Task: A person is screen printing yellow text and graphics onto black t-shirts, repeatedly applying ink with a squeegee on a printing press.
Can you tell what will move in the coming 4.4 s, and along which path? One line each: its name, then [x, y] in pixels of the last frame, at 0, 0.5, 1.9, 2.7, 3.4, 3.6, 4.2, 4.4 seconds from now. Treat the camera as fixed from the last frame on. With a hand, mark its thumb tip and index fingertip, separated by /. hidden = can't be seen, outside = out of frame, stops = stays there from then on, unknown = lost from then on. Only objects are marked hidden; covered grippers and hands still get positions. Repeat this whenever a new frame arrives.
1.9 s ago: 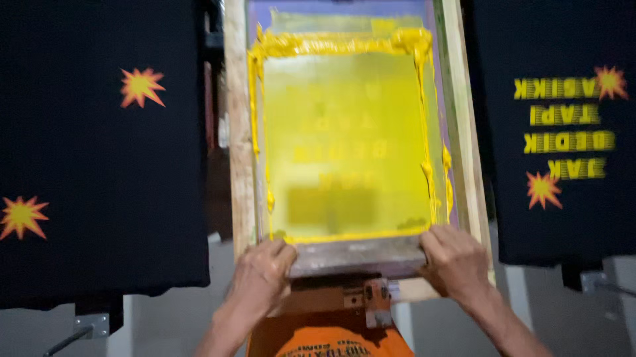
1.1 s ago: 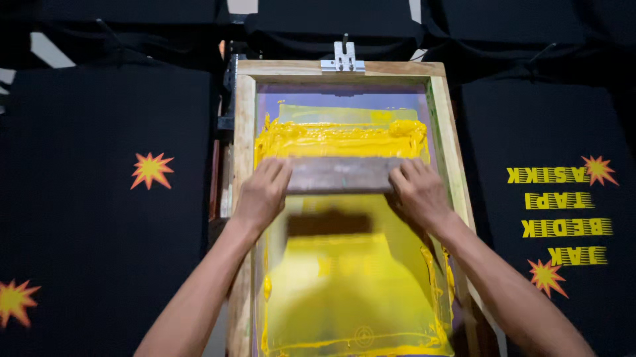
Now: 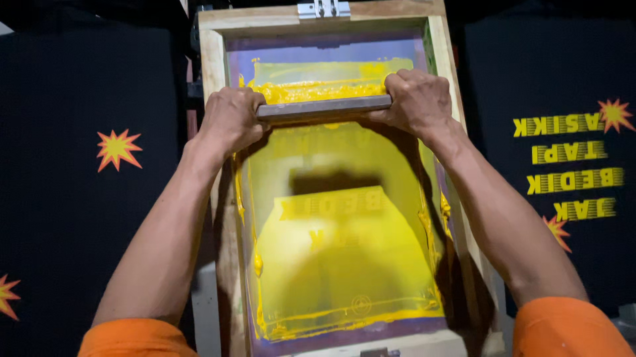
wooden squeegee: [324, 108] [338, 204] [333, 137] [329, 123] [351, 312] [356, 330] [327, 132] [332, 147]
left hand: [253, 128]/[260, 121] [265, 223]/[271, 215] [263, 159]/[265, 152] [263, 139]/[264, 134] [274, 340]/[277, 328] [273, 353]/[279, 345] [267, 145]/[270, 139] [267, 168]/[265, 156]
right hand: [364, 122]/[396, 101] [385, 213]/[414, 199] [400, 143]/[403, 137] [368, 137]/[398, 116] [421, 299]/[431, 314] [407, 341]/[436, 328] [385, 142]/[392, 142] [400, 158]/[405, 154]

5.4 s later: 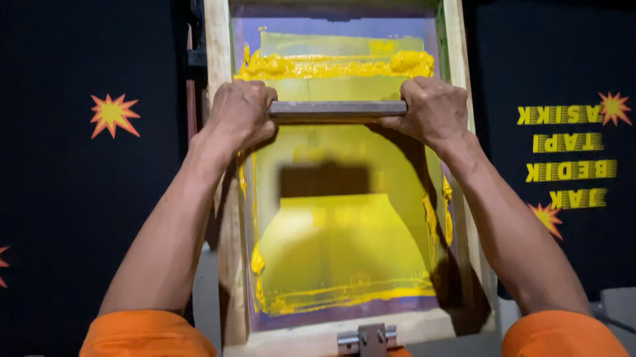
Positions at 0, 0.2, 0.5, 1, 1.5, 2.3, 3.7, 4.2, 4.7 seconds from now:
wooden squeegee: [338, 110] [342, 153] [353, 240] [349, 291] [353, 301] [348, 281] [353, 326] [346, 304] [345, 189]
wooden screen printing frame: [343, 157] [343, 157] [343, 157] [343, 157] [343, 157] [344, 161] [343, 171] [341, 169] [345, 172]
left hand: [264, 120]/[267, 121] [271, 165]/[274, 165] [281, 267]/[277, 251] [286, 312]/[286, 293] [240, 312]/[228, 292] [239, 309]/[248, 313] [237, 315]/[251, 318] [234, 325]/[251, 334] [233, 328]/[254, 324]
right hand: [379, 126]/[412, 109] [382, 168]/[415, 153] [395, 253]/[426, 246] [399, 309]/[404, 284] [386, 317]/[379, 314] [363, 294]/[377, 298] [379, 337]/[382, 334] [366, 316]/[379, 316] [365, 208]/[377, 203]

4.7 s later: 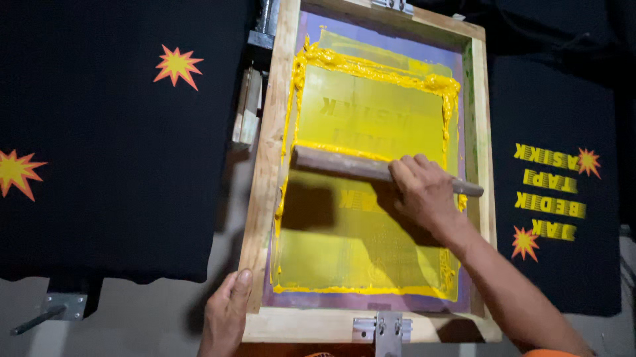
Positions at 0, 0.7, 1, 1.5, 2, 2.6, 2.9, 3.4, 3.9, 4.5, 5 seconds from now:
wooden squeegee: [376, 171] [387, 52] [398, 26] [395, 54] [407, 69] [397, 311] [396, 330] [366, 290] [400, 310] [371, 295] [372, 284]
wooden screen printing frame: [373, 161] [382, 156] [381, 155] [382, 155] [382, 161] [382, 173] [362, 173] [354, 160] [420, 140] [382, 147] [371, 161]
left hand: [245, 280]/[260, 284] [243, 282]/[257, 286] [243, 283]/[245, 285] [244, 282]/[251, 285] [251, 281]/[249, 278] [251, 272]/[259, 290] [231, 271]/[231, 274] unknown
right hand: [388, 190]/[402, 186] [400, 77]/[410, 56] [414, 59]/[421, 38] [411, 80]/[422, 62] [424, 102]/[438, 84] [414, 320]/[414, 317] outside/[434, 326] [496, 254]/[474, 269] [547, 268]/[524, 286] [508, 257]/[503, 288] [488, 250]/[478, 274]

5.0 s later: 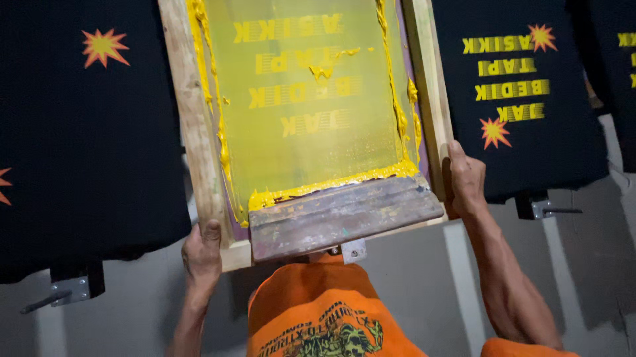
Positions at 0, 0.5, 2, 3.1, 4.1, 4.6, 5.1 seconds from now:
wooden squeegee: [344, 216] [340, 216] [330, 217] outside [294, 5] [307, 80] [326, 191]
left hand: [213, 222]/[216, 242] [216, 227]/[219, 237] [292, 279]/[268, 242] outside [230, 16]/[235, 13] [231, 102]/[237, 94] [249, 231]/[262, 206]
right hand: [452, 150]/[449, 178] [446, 149]/[453, 175] [384, 256]/[387, 215] outside [342, 27]/[362, 5] [359, 94]/[376, 74] [392, 170]/[401, 181]

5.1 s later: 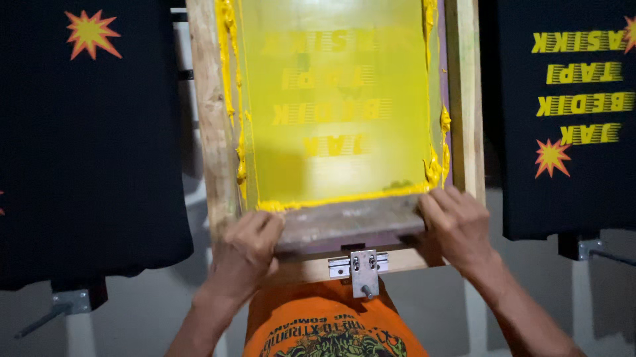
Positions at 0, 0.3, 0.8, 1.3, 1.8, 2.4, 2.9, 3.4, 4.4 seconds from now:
wooden squeegee: [348, 222] [347, 217] outside outside outside [332, 56] [342, 175] [344, 196] outside
left hand: [264, 256]/[278, 235] [289, 247]/[270, 235] [246, 13]/outside [245, 13]/outside outside [254, 69]/[255, 66] [267, 200]/[266, 190] [275, 220]/[262, 211] [250, 17]/[249, 2]
right hand: [424, 203]/[433, 219] [399, 230]/[431, 206] [397, 10]/[404, 5] [405, 6]/outside outside [385, 75]/[415, 51] [396, 184]/[419, 175] [405, 211]/[426, 194] [409, 4]/outside

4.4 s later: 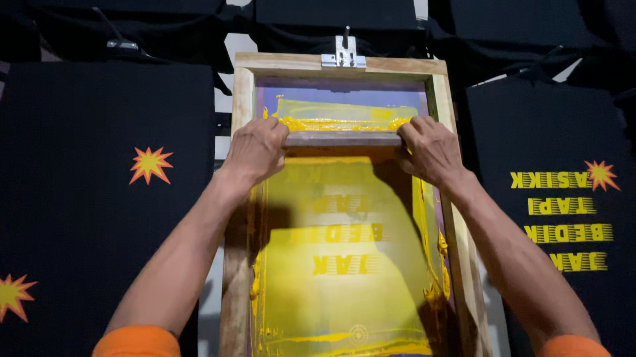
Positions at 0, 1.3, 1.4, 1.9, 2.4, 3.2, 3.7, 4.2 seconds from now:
wooden squeegee: [344, 140] [343, 215] [345, 237] outside [348, 197] [345, 141] [338, 139] [341, 205]
left hand: [277, 158]/[277, 150] [285, 225]/[273, 221] [271, 253]/[272, 245] outside [281, 213]/[273, 205] [283, 156]/[282, 146] [279, 145]/[281, 144] [277, 217]/[276, 214]
right hand: [402, 155]/[407, 145] [378, 220]/[416, 218] [383, 243]/[418, 240] [418, 356]/outside [398, 214]/[418, 201] [398, 158]/[408, 147] [376, 152]/[403, 140] [384, 224]/[409, 207]

